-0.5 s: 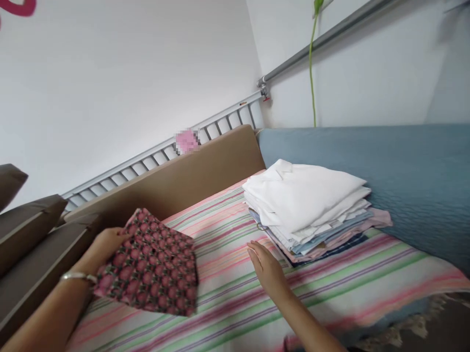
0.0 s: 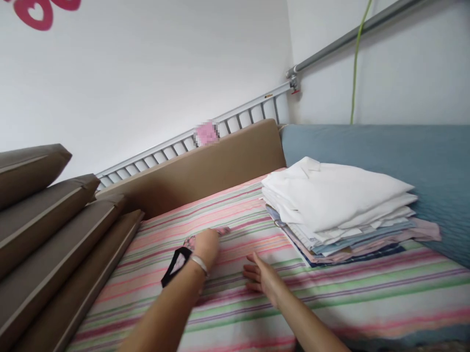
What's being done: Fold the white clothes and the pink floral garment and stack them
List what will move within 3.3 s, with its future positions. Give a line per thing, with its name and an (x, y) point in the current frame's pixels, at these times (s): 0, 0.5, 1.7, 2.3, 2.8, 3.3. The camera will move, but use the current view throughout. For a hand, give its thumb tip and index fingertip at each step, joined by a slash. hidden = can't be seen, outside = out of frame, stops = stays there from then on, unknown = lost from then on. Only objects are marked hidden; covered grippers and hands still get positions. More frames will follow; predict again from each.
pink floral garment with black collar: (192, 259) (215, 277) (220, 286) (216, 289) stops
right hand: (256, 252)/(246, 255) (248, 260)/(242, 253) (240, 274)/(239, 276) (243, 304)/(246, 295) (244, 303)/(250, 301) (242, 293)/(246, 294)

